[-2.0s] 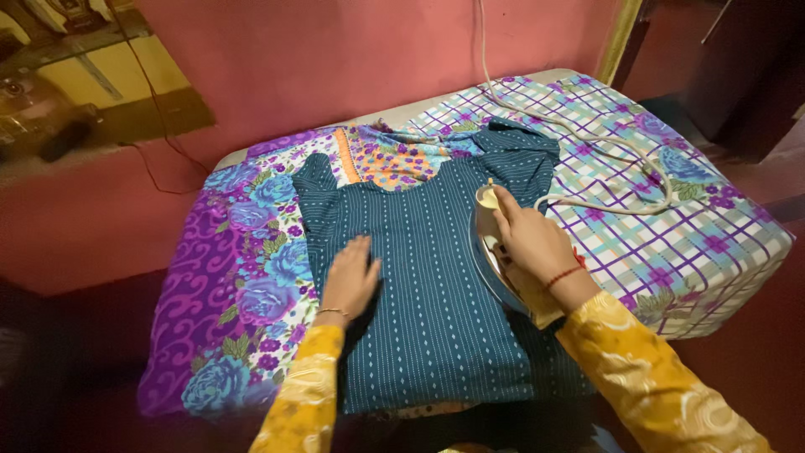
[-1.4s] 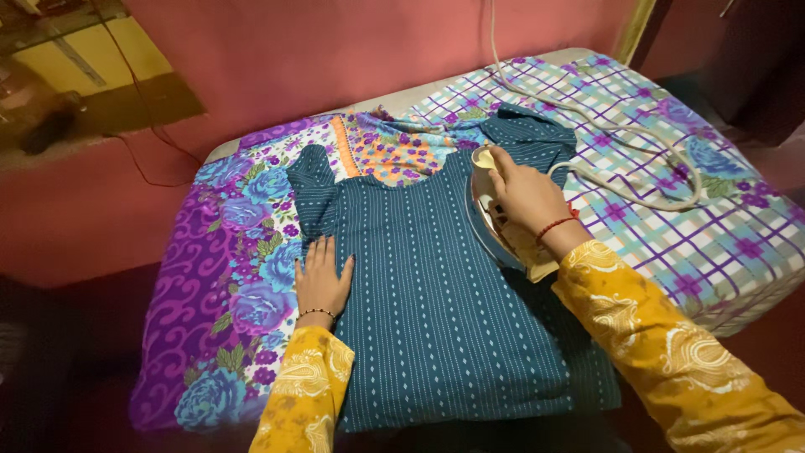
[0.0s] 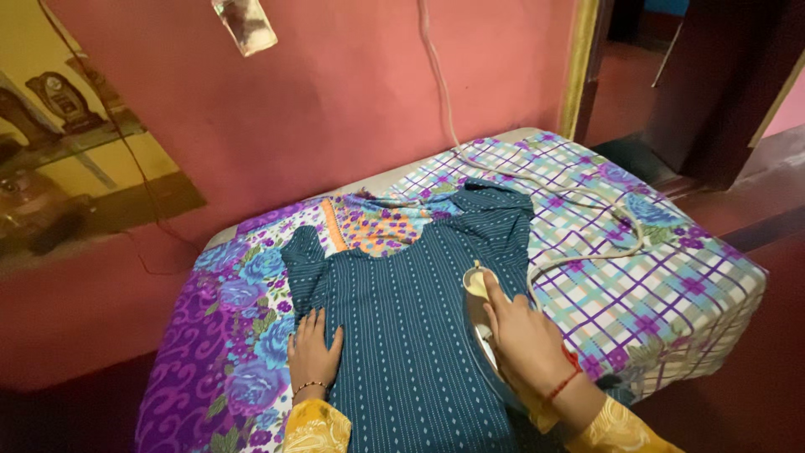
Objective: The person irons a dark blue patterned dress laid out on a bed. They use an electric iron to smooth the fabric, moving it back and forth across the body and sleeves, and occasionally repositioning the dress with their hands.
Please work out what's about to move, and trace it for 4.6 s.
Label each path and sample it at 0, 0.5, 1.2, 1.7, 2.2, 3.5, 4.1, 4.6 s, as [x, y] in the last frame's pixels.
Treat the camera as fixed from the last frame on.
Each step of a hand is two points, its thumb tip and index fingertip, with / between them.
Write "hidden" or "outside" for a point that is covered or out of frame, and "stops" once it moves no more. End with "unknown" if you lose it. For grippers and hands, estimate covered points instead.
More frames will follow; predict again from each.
cream electric iron: [499, 340] [509, 354] [481, 298] [450, 264] [454, 265] hidden hidden [445, 257]
left hand: [339, 330]/[318, 310] [339, 330]/[320, 311] [341, 329]/[323, 310] [337, 328]/[318, 310] [331, 329]/[316, 311] [327, 330]/[310, 312] [344, 340]/[325, 321] [348, 351]/[330, 330]
right hand: [486, 309]/[489, 272] [496, 322]/[498, 283] [468, 271]/[472, 244] [438, 233]/[441, 211] [446, 243]/[443, 208] unknown

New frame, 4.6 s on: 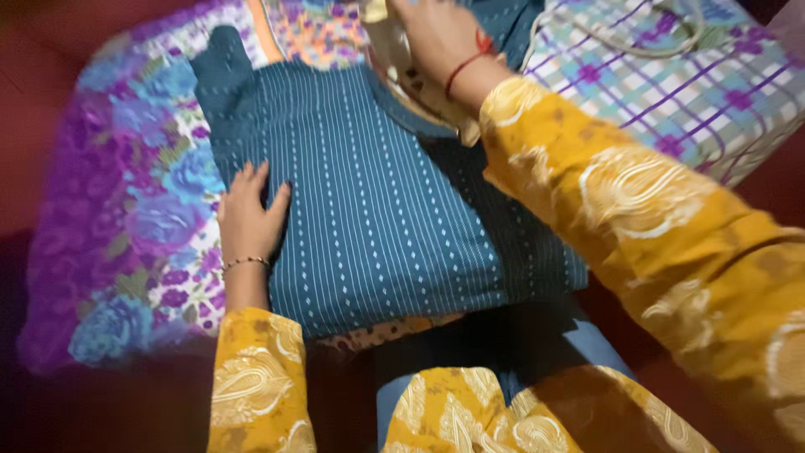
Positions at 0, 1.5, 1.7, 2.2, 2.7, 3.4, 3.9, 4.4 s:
cream electric iron: [413, 76] [411, 123] [392, 103] [405, 122] [429, 184] [395, 167] [344, 121] [372, 133]
right hand: [407, 26]/outside [414, 101]/[383, 47] [395, 79]/[365, 20] [402, 83]/[378, 37] [432, 160]/[381, 119] [396, 141]/[349, 100] [346, 99]/[315, 59] [364, 103]/[342, 58]

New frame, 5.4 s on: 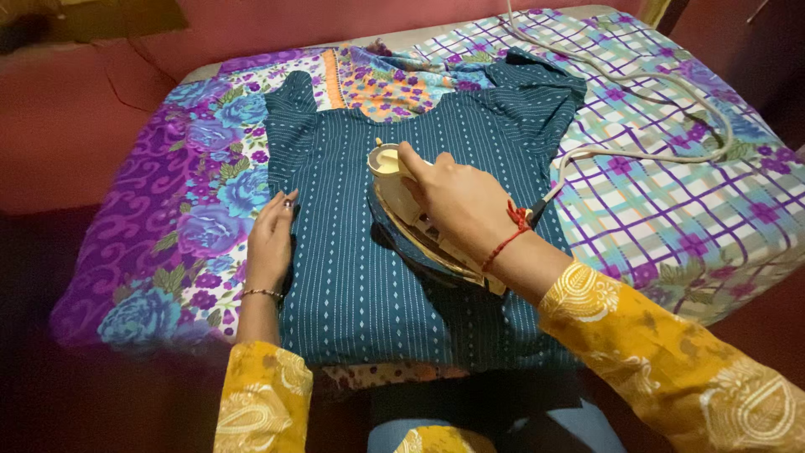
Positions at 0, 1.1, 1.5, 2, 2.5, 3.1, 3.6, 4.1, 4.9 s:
cream electric iron: [423, 221] [378, 173] [402, 213] [417, 291] [400, 274] [355, 193] [343, 162] [347, 176] [426, 292]
left hand: [287, 207]/[294, 195] [318, 220]/[304, 199] [314, 218]/[301, 197] [305, 228]/[294, 201] [174, 216]/[242, 184] [295, 218]/[282, 191] [309, 225]/[289, 202] [310, 230]/[291, 203] [288, 230]/[280, 207]
right hand: [426, 190]/[404, 146] [364, 136]/[369, 99] [390, 181]/[391, 136] [402, 270]/[383, 230] [395, 252]/[355, 221] [326, 141]/[341, 128] [320, 108]/[338, 102] [325, 128]/[341, 119] [413, 260]/[427, 217]

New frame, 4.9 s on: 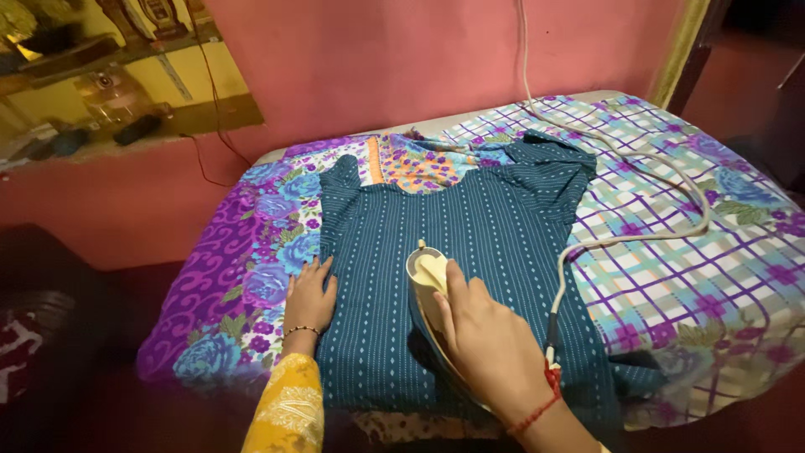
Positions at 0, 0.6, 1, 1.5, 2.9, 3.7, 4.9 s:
cream electric iron: [450, 327] [433, 276] [418, 223] [428, 233] [502, 243] [504, 234] [532, 291]
right hand: [438, 298]/[452, 263] [415, 230]/[434, 223] [402, 186]/[417, 178] [414, 191]/[430, 183] [494, 201]/[494, 171] [502, 202]/[496, 162] [539, 258]/[535, 209]

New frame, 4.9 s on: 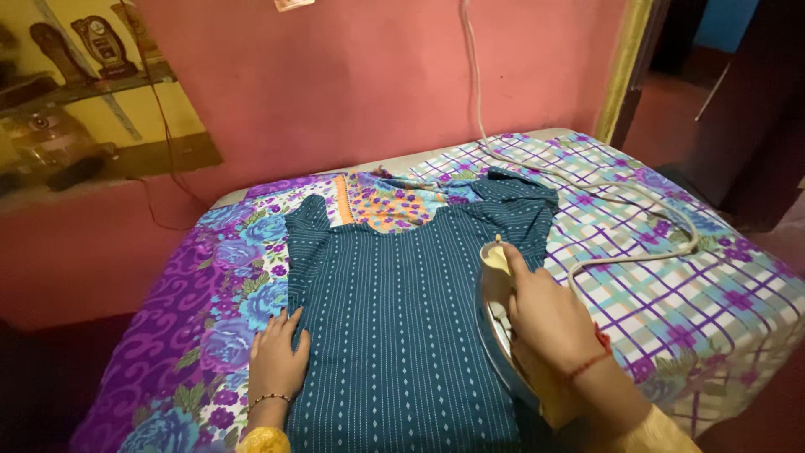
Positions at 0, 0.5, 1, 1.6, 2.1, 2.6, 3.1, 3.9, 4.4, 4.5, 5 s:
cream electric iron: [516, 327] [472, 240] [469, 226] [484, 271] [489, 340] [469, 337] [405, 290] [351, 253] [368, 275] [376, 294] [409, 333]
left hand: [304, 332]/[296, 309] [307, 333]/[299, 310] [306, 331]/[298, 310] [304, 332]/[296, 309] [301, 332]/[294, 310] [302, 329]/[296, 306] [304, 330]/[298, 307] [310, 330]/[294, 306] [310, 330]/[296, 306] [306, 331]/[293, 307] [326, 318]/[325, 277]
right hand: [519, 292]/[511, 244] [472, 206]/[473, 175] [468, 196]/[468, 166] [481, 244]/[473, 200] [498, 334]/[450, 276] [459, 312]/[429, 278] [394, 271]/[374, 235] [338, 216]/[335, 198] [352, 237]/[352, 215] [364, 257]/[363, 230] [394, 294]/[394, 259]

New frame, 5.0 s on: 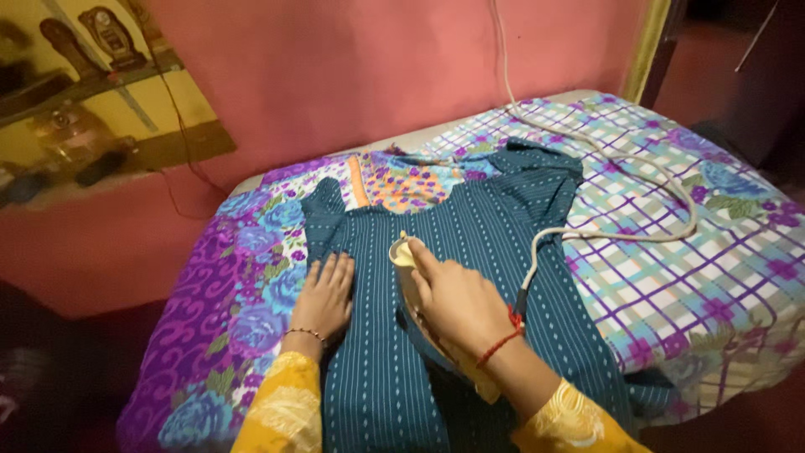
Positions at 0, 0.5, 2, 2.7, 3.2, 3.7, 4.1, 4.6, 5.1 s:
cream electric iron: [433, 315] [422, 293] [392, 238] [435, 322] [454, 360] [385, 328] [362, 308] [379, 353] [388, 377]
left hand: [350, 299]/[348, 259] [370, 238]/[353, 219] [342, 345]/[336, 310] [319, 332]/[321, 302] [307, 331]/[294, 293] [306, 331]/[289, 292] [310, 331]/[298, 296] [308, 328]/[302, 297] [310, 325]/[300, 302]
right hand: [417, 276]/[416, 240] [414, 272]/[413, 235] [376, 200]/[374, 178] [433, 308]/[409, 252] [459, 342]/[417, 277] [364, 294]/[362, 254] [341, 272]/[340, 239] [356, 324]/[351, 281] [367, 348]/[363, 302]

